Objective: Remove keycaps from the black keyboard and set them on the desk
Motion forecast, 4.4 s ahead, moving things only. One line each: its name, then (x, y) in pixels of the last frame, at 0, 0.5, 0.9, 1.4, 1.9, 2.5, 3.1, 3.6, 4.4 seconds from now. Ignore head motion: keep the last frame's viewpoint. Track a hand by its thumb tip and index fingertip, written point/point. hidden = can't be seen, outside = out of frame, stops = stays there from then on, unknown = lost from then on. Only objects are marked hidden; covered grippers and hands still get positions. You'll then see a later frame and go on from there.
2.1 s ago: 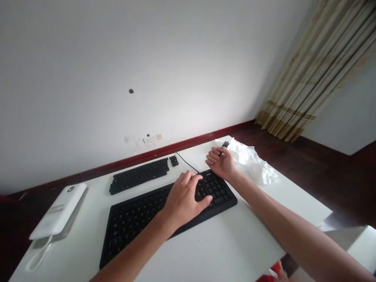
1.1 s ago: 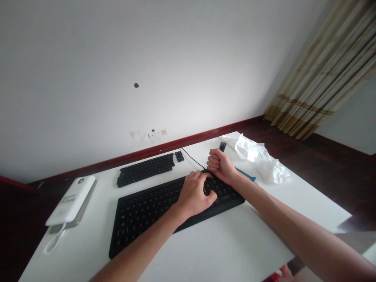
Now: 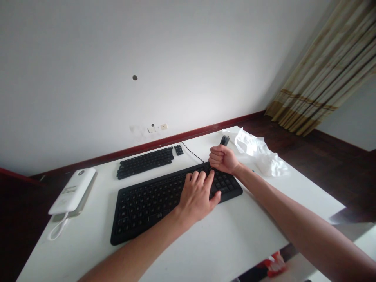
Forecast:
black keycap puller with brush end: (223, 146) (229, 140) (227, 142) (223, 142) (218, 146) (221, 148) (223, 146) (226, 143) (228, 140)
left hand: (220, 192)/(215, 172) (216, 185)/(212, 169) (222, 175)/(216, 167) (217, 175)/(216, 169) (220, 182)/(219, 172) (220, 182)/(218, 175) (220, 182)/(218, 172) (220, 182)/(219, 170) (220, 175)/(219, 167)
right hand: (213, 150)/(223, 155) (218, 140)/(228, 146) (215, 141)/(226, 148) (211, 144)/(223, 149) (207, 151)/(220, 156) (211, 153)/(223, 157) (214, 150)/(225, 155) (216, 147)/(227, 152) (216, 140)/(228, 146)

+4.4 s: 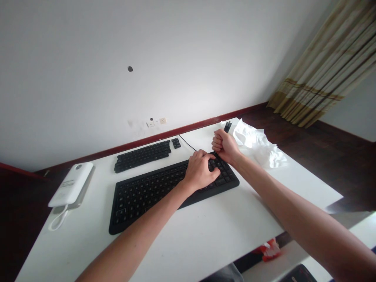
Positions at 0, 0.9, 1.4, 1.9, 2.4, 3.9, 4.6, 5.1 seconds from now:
black keycap puller with brush end: (226, 132) (219, 138) (224, 136) (234, 125) (230, 129) (221, 134) (224, 137) (229, 132)
left hand: (216, 167)/(216, 159) (217, 171)/(219, 161) (217, 171)/(219, 161) (217, 170)/(219, 157) (222, 166)/(220, 157) (217, 166)/(216, 159) (223, 169)/(225, 160) (222, 168)/(225, 159)
right hand: (213, 132)/(225, 138) (208, 144)/(222, 147) (217, 143)/(227, 145) (221, 130)/(233, 135) (218, 132)/(229, 136) (211, 139)/(224, 142) (215, 146)/(227, 147) (222, 138)/(230, 141)

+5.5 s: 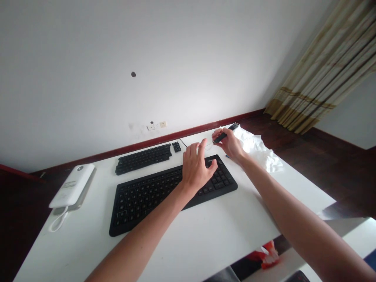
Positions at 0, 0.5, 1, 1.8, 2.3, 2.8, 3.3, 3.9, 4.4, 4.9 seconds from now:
black keycap puller with brush end: (225, 133) (194, 151) (183, 165) (190, 172) (191, 173) (190, 171) (183, 166) (183, 165) (187, 167) (186, 169)
small black keycap: hidden hidden (202, 159) (211, 148) (194, 139) (190, 140) stops
small black keycap: hidden hidden hidden hidden hidden hidden (209, 165) (204, 151) (196, 137) (196, 138)
left hand: (213, 160)/(207, 139) (187, 161)/(189, 156) (182, 169)/(179, 175) (185, 176)/(182, 179) (184, 177)/(182, 179) (184, 176)/(182, 178) (184, 169)/(182, 173) (184, 169)/(182, 174) (186, 170)/(183, 176) (186, 171)/(183, 176)
right hand: (222, 129)/(218, 135) (206, 163)/(205, 158) (203, 160)/(202, 160) (211, 150)/(210, 148) (196, 141)/(193, 140) (194, 141)/(193, 139) (210, 168)/(207, 165) (204, 150)/(205, 150) (195, 137)/(195, 137) (199, 139)/(194, 134)

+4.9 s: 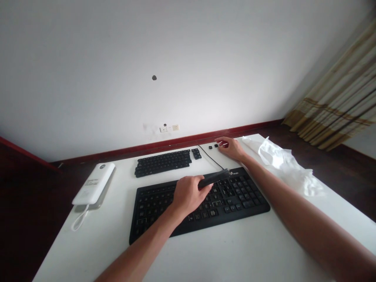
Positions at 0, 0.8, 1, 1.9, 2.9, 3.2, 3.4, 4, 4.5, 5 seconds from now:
small black keycap: hidden hidden hidden (231, 169) (218, 147) (218, 147) (217, 146) (214, 147) stops
right hand: (221, 148)/(215, 142) (216, 148)/(212, 144) (216, 148)/(212, 144) (235, 170)/(232, 168) (220, 148)/(217, 145) (221, 148)/(218, 143) (219, 147)/(217, 144) (217, 147)/(215, 144) (218, 146)/(215, 142) (236, 162)/(235, 161)

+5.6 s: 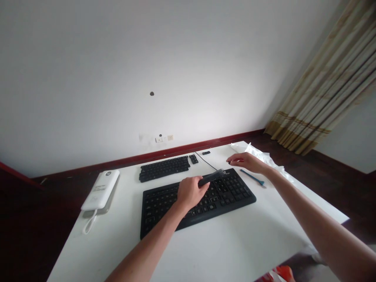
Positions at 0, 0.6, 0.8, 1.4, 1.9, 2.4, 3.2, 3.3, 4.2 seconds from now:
black keycap puller with brush end: (209, 179) (208, 178) (209, 178) (209, 179) (208, 179) (209, 179) (209, 174) (217, 169) (252, 158)
small black keycap: (229, 162) (214, 149) stops
left hand: (209, 182)/(205, 186) (209, 182)/(205, 185) (209, 182)/(205, 186) (209, 182)/(205, 186) (209, 182)/(205, 187) (209, 182)/(205, 186) (208, 179)/(204, 184) (207, 180)/(204, 181) (246, 200)/(230, 183)
right hand: (230, 163)/(227, 163) (215, 151)/(213, 148) (216, 151)/(213, 147) (214, 151)/(211, 148) (213, 152)/(210, 147) (213, 152)/(209, 148) (212, 174)/(209, 173) (222, 165)/(219, 164) (243, 154)/(250, 163)

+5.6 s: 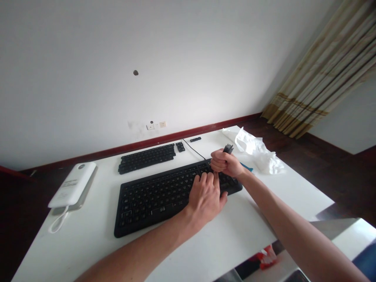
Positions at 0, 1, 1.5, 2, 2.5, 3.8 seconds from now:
black keycap puller with brush end: (225, 154) (238, 144) (233, 144) (230, 151) (235, 145) (243, 142)
left hand: (226, 192)/(218, 179) (228, 188)/(220, 169) (228, 188)/(221, 172) (227, 188)/(223, 174) (227, 188)/(224, 172) (232, 181)/(222, 168)
right hand: (214, 155)/(226, 162) (226, 142)/(234, 149) (221, 144)/(230, 150) (219, 155)/(230, 161) (227, 146)/(235, 151) (230, 141)/(239, 148)

